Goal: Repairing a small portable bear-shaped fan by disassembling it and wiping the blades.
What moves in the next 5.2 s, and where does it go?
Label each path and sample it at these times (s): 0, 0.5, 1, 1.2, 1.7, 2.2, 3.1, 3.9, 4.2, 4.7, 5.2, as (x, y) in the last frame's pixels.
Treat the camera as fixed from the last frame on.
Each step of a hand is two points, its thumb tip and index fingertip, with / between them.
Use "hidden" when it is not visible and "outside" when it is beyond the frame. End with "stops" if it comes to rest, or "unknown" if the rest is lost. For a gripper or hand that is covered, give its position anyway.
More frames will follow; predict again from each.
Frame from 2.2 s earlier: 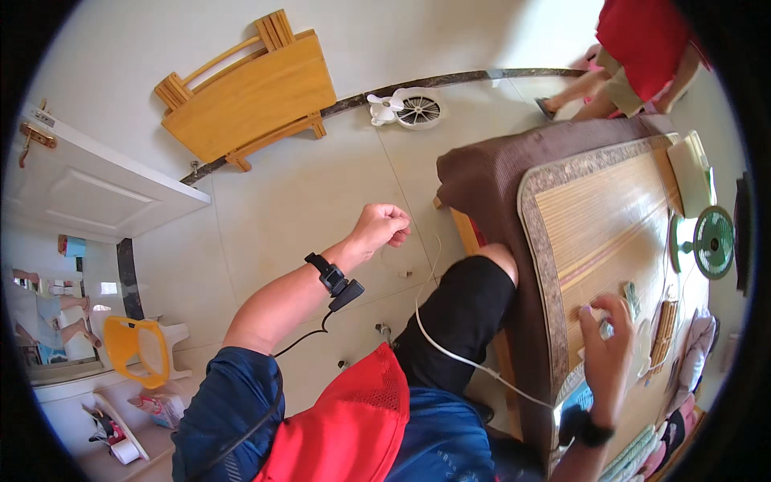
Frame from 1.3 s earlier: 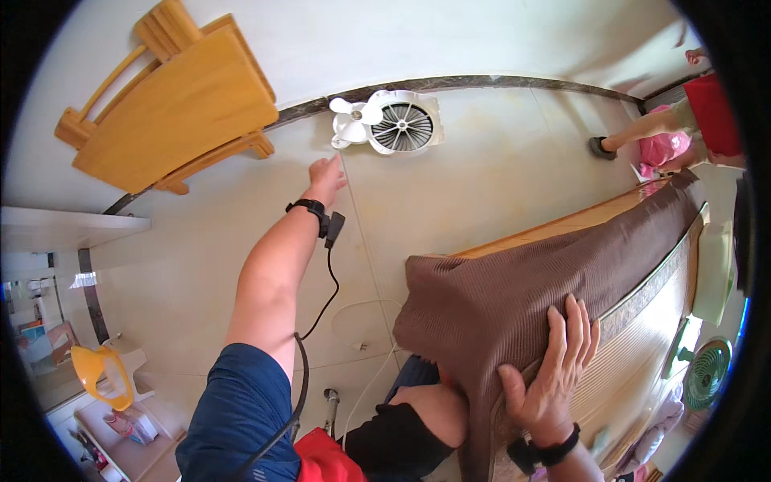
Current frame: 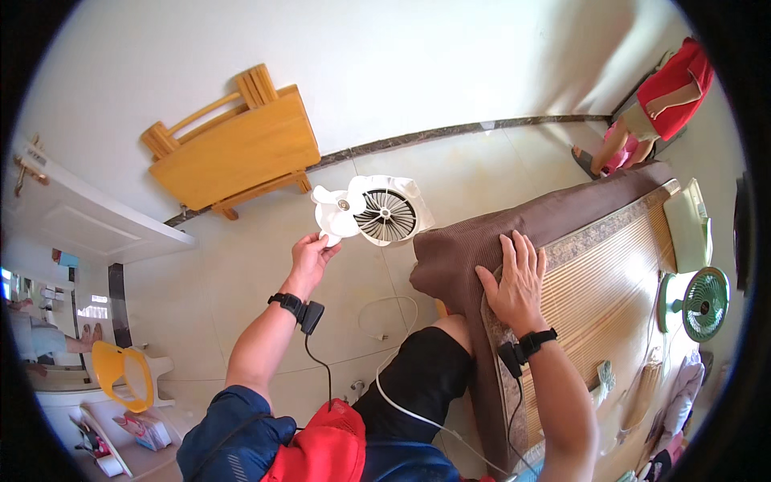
white bear-shaped front fan cover with dark grille: (378, 212) (442, 243) (543, 378) (563, 397) (554, 401) (539, 391) (536, 383) (563, 320) (561, 320) (561, 320) (553, 311)
white three-blade fan propeller: (342, 205) (361, 212) (513, 358) (517, 375) (500, 356) outside outside outside (547, 465) (508, 443) (391, 347)
left hand: (326, 235)/(327, 233) (314, 266)/(323, 257) (439, 372)/(449, 359) (447, 387)/(454, 376) (450, 402)/(452, 388) (438, 397)/(440, 385) (447, 383)/(451, 375) (488, 339)/(491, 345) (490, 451)/(506, 401) (499, 438)/(521, 396) (379, 349)/(394, 306)
right hand: (480, 273)/(507, 237) (493, 376)/(532, 336) (525, 412)/(556, 388) (499, 396)/(542, 363) (505, 356)/(512, 346) outside/(624, 479) outside outside/(603, 472) (559, 452)/(558, 439) (497, 451)/(516, 420) (548, 365)/(556, 353)

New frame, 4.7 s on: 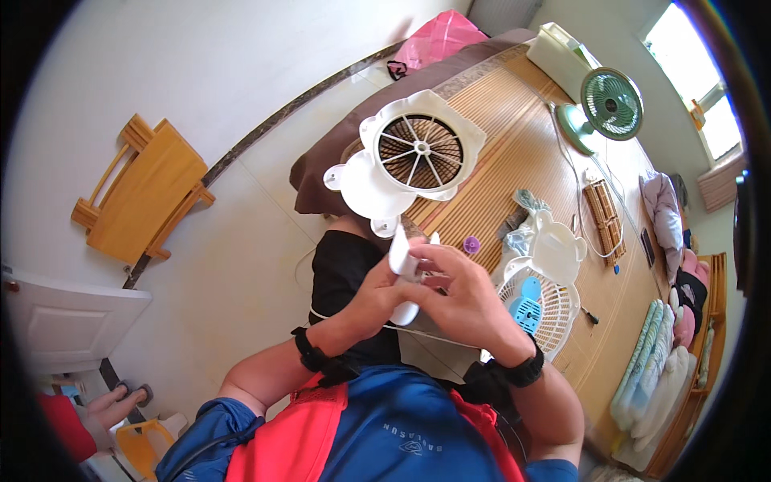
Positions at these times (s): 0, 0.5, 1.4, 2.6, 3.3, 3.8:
white bear-shaped front fan cover with dark grille: (411, 155) (410, 159) (247, 132) outside outside outside
white three-blade fan propeller: (407, 270) (266, 235) (234, 298) (424, 411) (458, 456) (465, 472)
left hand: (421, 285)/(425, 241) (264, 249)/(265, 214) (236, 303)/(232, 286) (389, 433)/(447, 388) (430, 472)/(480, 439) outside/(486, 457)
right hand: (410, 288)/(416, 254) (446, 210)/(445, 195) (313, 154)/(299, 143) outside outside outside

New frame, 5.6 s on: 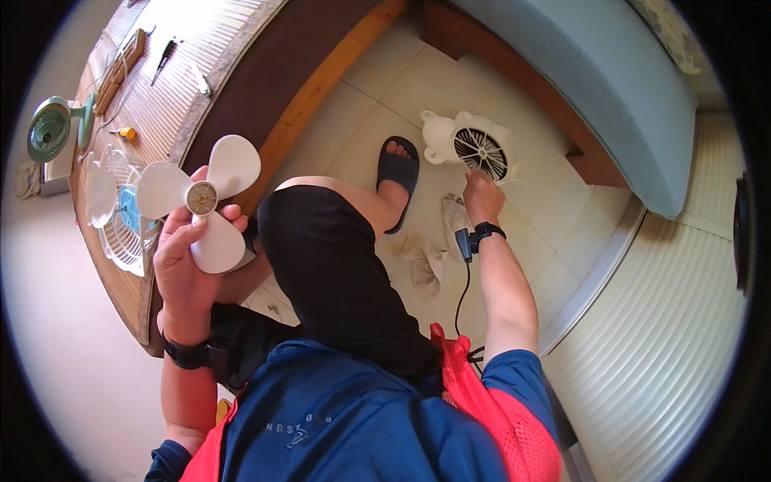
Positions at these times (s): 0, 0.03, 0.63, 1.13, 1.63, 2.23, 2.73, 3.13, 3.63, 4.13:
white bear-shaped front fan cover with dark grille: (473, 146) (472, 146) (455, 142) stops
white three-blade fan propeller: (201, 199) (200, 194) (192, 187) (334, 226) (247, 272) (201, 263) (215, 269) (208, 280) (215, 284) (249, 340)
crumpled white wiping cloth: (454, 219) (454, 219) (455, 219) (361, 209) (243, 290) (184, 268) (192, 259) (225, 201) (183, 312) (155, 323)
left hand: (195, 222)/(205, 172) (195, 219)/(204, 170) (198, 212)/(208, 157) (343, 249)/(358, 200) (263, 301)/(277, 265) (207, 285)/(199, 237) (204, 256)/(217, 239) (205, 275)/(212, 262) (226, 290)/(230, 265) (248, 336)/(255, 316)
right hand: (469, 176)/(471, 177) (468, 176)/(470, 176) (462, 235)/(464, 240) (357, 280)/(373, 241) (243, 208)/(279, 217) (186, 197)/(208, 201) (177, 199)/(211, 212) (247, 103)/(274, 129) (177, 253)/(209, 255) (148, 268)/(169, 263)

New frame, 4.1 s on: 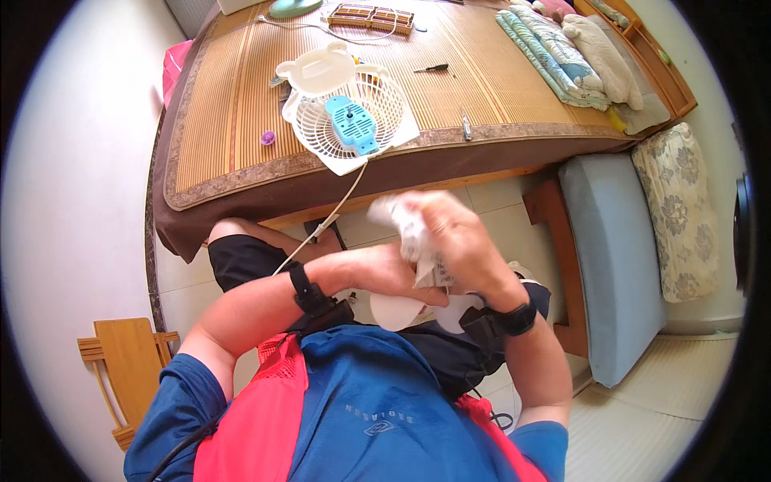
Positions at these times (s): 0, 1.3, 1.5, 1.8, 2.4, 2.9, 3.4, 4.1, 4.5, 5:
white three-blade fan propeller: (419, 306) (408, 196) (439, 203) (406, 251) (407, 235) (421, 252) (405, 231) (414, 255) (418, 254) (424, 245)
crumpled white wiping cloth: (412, 235) (434, 210) (458, 209) (429, 244) (447, 217) (449, 223) (410, 214) (472, 196) (451, 231) (456, 207)
left hand: (443, 302)/(442, 293) (413, 198)/(426, 198) (409, 212)/(412, 203) (408, 246)/(411, 227) (402, 228)/(399, 209) (418, 251)/(422, 246) (408, 229)/(413, 215) (415, 257)/(417, 245) (406, 254)/(432, 253) (408, 245)/(423, 227)
right hand: (439, 199)/(426, 208) (442, 211)/(425, 208) (459, 207)/(448, 220) (430, 240)/(428, 256) (481, 209)/(458, 192) (464, 198)/(449, 214) (416, 227)/(416, 214) (482, 188)/(472, 194) (473, 206)/(449, 198) (466, 197)/(454, 196)

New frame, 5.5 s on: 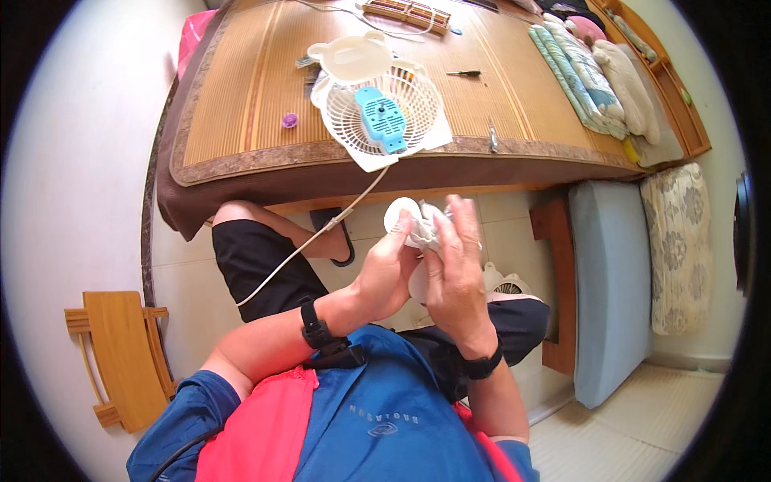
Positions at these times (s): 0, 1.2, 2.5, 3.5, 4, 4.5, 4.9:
white three-blade fan propeller: (417, 239) (436, 232) (453, 186) (447, 235) (429, 242) (318, 159) (377, 134)
crumpled white wiping cloth: (429, 228) (439, 226) (473, 167) (485, 204) (454, 242) (503, 114) (503, 114)
left hand: (412, 213)/(444, 212) (409, 204)/(443, 209) (421, 164)/(450, 166) (452, 209)/(443, 196) (430, 203)/(418, 192) (304, 111)/(333, 121) (333, 80)/(363, 83)
right hand: (431, 248)/(435, 217) (443, 241)/(459, 222) (486, 177)/(479, 160) (505, 193)/(477, 193) (450, 266)/(460, 260) (530, 105)/(542, 92) (403, 159)/(417, 84)

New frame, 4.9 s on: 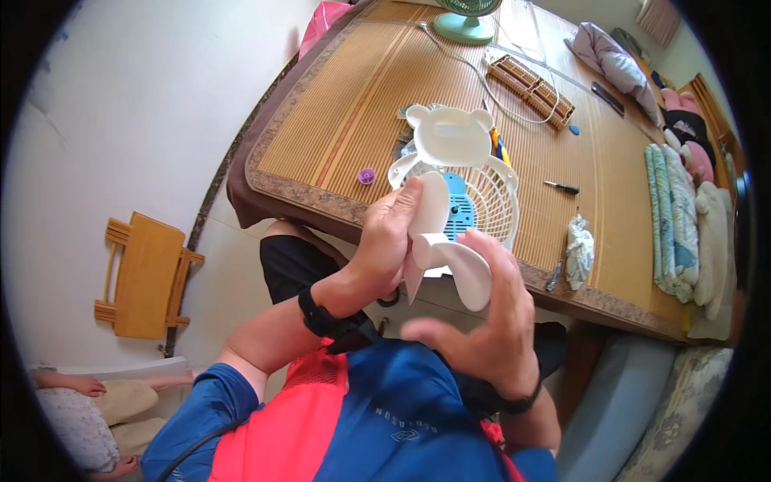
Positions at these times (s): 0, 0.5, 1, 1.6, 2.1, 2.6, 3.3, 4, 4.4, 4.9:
white three-blade fan propeller: (429, 249) (478, 197) (506, 181) (497, 202) (518, 220) (534, 234) (524, 244) (479, 218) (473, 216) (488, 215)
white bear-shaped rear fan housing with blue motor and cord: (457, 193) (457, 193) (457, 193) (451, 205) (478, 208) (495, 211) (506, 217) (478, 212) (473, 208) (482, 209)
left hand: (408, 174)/(441, 185) (459, 191)/(463, 183) (481, 143)/(487, 154) (421, 220)/(424, 193) (462, 231)/(440, 180) (499, 250)/(468, 184) (509, 266)/(487, 192) (440, 203)/(444, 187) (440, 203)/(444, 188) (440, 194)/(457, 181)
right hand: (421, 311)/(479, 237) (487, 227)/(492, 167) (497, 205)/(492, 138) (499, 213)/(500, 184) (513, 235)/(517, 208) (520, 259)/(527, 231) (529, 264)/(528, 232) (488, 231)/(488, 203) (483, 228)/(482, 209) (507, 233)/(520, 205)

